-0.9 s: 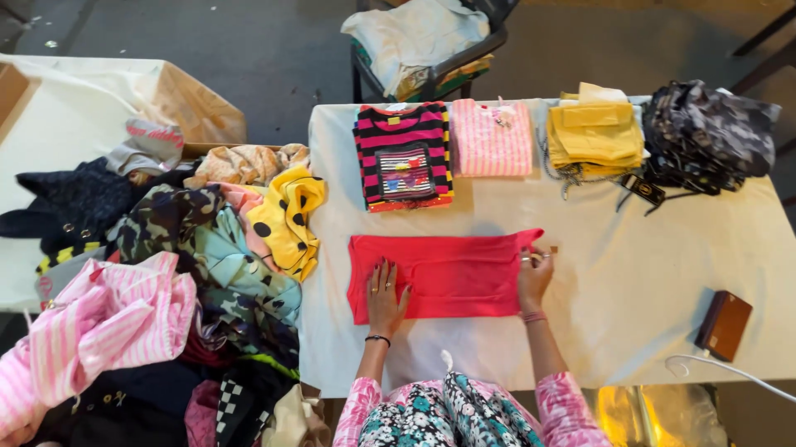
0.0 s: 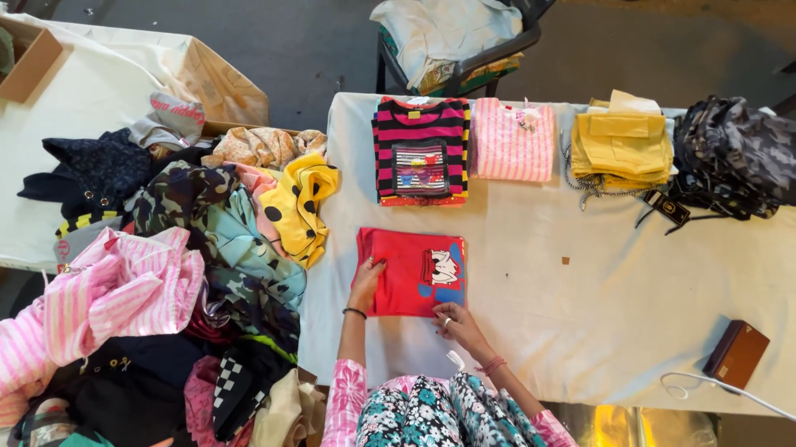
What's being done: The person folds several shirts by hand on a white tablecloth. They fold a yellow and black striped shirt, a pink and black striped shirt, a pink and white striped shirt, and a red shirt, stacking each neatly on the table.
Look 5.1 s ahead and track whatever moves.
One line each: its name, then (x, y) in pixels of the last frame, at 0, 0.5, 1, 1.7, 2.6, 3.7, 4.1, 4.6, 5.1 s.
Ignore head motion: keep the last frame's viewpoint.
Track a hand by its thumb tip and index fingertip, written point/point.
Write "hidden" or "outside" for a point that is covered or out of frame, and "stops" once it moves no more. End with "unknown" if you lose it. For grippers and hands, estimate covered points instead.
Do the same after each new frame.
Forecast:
red printed T-shirt: (413, 273) (415, 272) (412, 274) (427, 273) (437, 309) (435, 306) (433, 313) stops
left hand: (384, 262)/(388, 254) (379, 290)/(366, 273) (368, 296)/(342, 290) (388, 286)/(354, 260) (403, 301)/(395, 281) (404, 346)/(395, 330) (396, 350)/(384, 334) (406, 341)/(393, 327) (403, 296)/(393, 295)
right hand: (440, 313)/(435, 309) (450, 308)/(445, 306) (451, 312)/(455, 297) (425, 304)/(417, 283) (482, 308)/(492, 293) (468, 341)/(472, 338) (471, 309)/(482, 307) (487, 266)/(491, 263) (466, 310)/(480, 306)

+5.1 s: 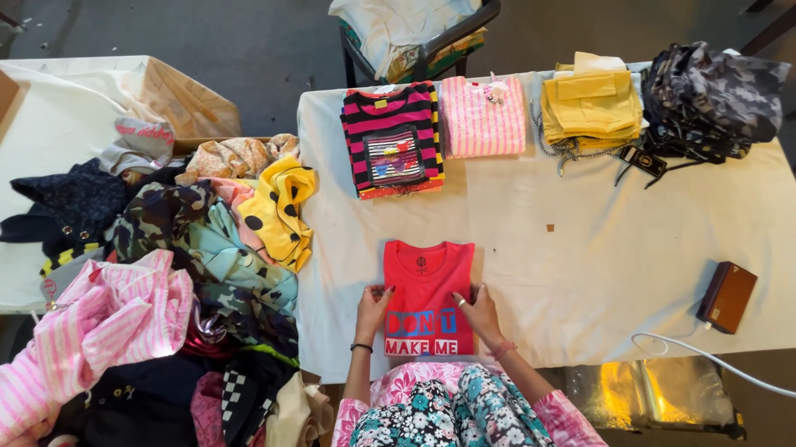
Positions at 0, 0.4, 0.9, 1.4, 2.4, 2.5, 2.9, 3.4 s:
red printed T-shirt: (429, 298) (427, 298) (431, 299) (429, 298) (430, 296) (431, 295) (426, 201) (395, 135)
left hand: (392, 287)/(383, 287) (385, 296)/(379, 294) (390, 250)/(383, 251) (393, 278)/(375, 268) (407, 306)/(393, 295) (407, 307)/(388, 281) (388, 211)/(378, 174) (367, 172)/(355, 157)
right hand: (456, 291)/(470, 285) (465, 289)/(467, 293) (469, 250)/(473, 256) (472, 249)/(481, 248) (456, 296)/(460, 288) (467, 289)/(470, 276) (476, 194)/(470, 160) (433, 163)/(444, 144)

